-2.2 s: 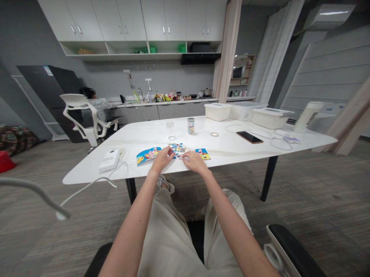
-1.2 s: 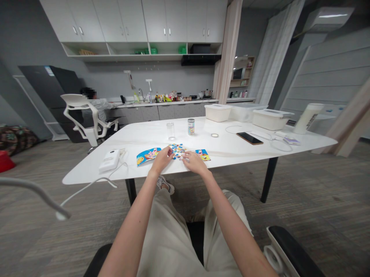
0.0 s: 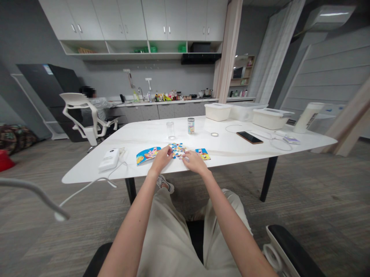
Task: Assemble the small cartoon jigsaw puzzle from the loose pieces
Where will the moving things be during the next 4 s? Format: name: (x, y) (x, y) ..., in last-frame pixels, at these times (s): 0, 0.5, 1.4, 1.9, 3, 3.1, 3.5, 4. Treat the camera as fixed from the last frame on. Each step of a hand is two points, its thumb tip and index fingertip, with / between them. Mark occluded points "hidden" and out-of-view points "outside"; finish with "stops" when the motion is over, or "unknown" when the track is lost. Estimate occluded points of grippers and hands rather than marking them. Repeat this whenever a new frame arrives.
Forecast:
left hand: (172, 154)/(173, 153) (172, 154)/(173, 153) (172, 156)/(174, 156) (175, 155)/(176, 156) (173, 157)/(173, 159) (173, 157)/(174, 159) (178, 160)/(166, 169) (175, 175)/(169, 174)
right hand: (183, 159)/(182, 157) (184, 159)/(182, 158) (183, 159)/(182, 158) (181, 160)/(178, 154) (179, 145)/(179, 145) (178, 146)/(179, 146) (178, 148)/(176, 147) (179, 150)/(179, 149)

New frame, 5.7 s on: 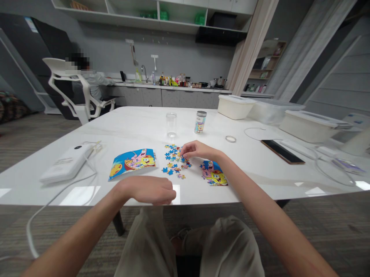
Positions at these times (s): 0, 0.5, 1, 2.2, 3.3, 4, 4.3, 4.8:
left hand: (175, 202)/(158, 202) (180, 140)/(173, 143) (185, 147)/(179, 148) (176, 152)/(169, 156) (174, 153)/(170, 156) (175, 154)/(171, 157) (176, 154)/(172, 157) (177, 153)/(173, 156)
right hand: (182, 159)/(181, 157) (184, 157)/(181, 155) (189, 157)/(186, 152) (195, 157)/(192, 153) (195, 157)/(192, 158) (192, 159)/(186, 162) (192, 159)/(187, 161) (195, 157)/(188, 159)

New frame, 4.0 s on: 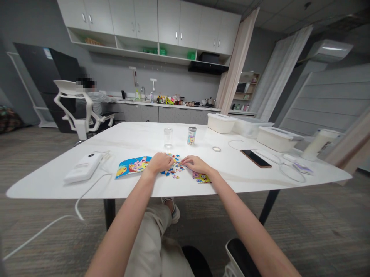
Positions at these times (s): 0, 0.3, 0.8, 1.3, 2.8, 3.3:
right hand: (185, 164)/(180, 166) (185, 165)/(181, 166) (187, 163)/(182, 164) (187, 164)/(185, 165) (188, 163)/(183, 163) (185, 158)/(192, 163)

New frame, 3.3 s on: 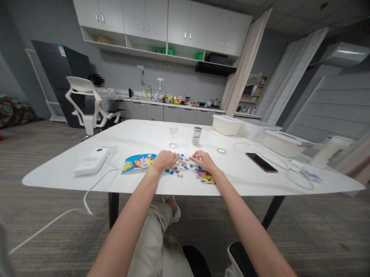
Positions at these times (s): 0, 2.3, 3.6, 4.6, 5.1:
pink and yellow jigsaw piece: (180, 175) (180, 175) (186, 178) (194, 179) (195, 179)
left hand: (176, 157)/(176, 158) (185, 163)/(185, 164) (182, 177)/(184, 175) (194, 180)/(195, 181) (195, 181)/(194, 181)

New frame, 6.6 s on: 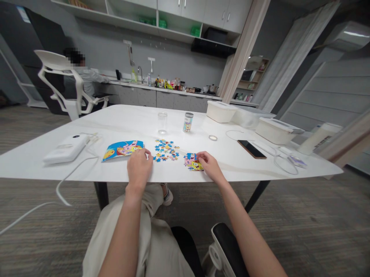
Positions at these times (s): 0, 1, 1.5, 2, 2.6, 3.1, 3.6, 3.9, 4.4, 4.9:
left hand: (150, 155)/(151, 154) (159, 158)/(158, 158) (160, 159)/(162, 157) (162, 162)/(170, 157) (161, 160)/(166, 155) (152, 158)/(158, 155) (159, 158)/(163, 159) (160, 159)/(163, 158) (161, 158)/(163, 155) (164, 155)/(165, 156)
right hand: (199, 158)/(196, 156) (199, 159)/(196, 156) (199, 158)/(196, 157) (199, 158)/(195, 157) (180, 169)/(173, 164) (175, 172)/(168, 166) (175, 172)/(170, 166) (175, 172)/(170, 166) (175, 169)/(171, 165) (202, 152)/(194, 157)

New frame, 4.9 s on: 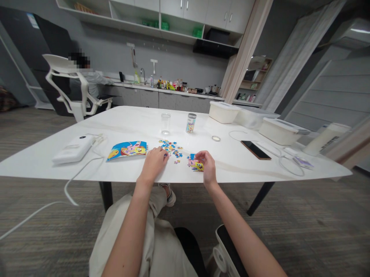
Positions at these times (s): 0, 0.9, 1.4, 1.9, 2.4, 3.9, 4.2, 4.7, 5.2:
small pink jigsaw piece: (177, 162) (177, 162) (181, 162) (187, 167) (191, 168) (187, 170) hidden hidden hidden
left hand: (167, 155)/(168, 157) (169, 153)/(170, 155) (181, 163)/(184, 165) (185, 171)/(187, 174) (189, 171)/(191, 173) (187, 175)/(186, 179) (176, 167)/(176, 168) (169, 148)/(169, 147) (150, 145)/(156, 145)
right hand: (205, 153)/(197, 157) (210, 153)/(205, 156) stops

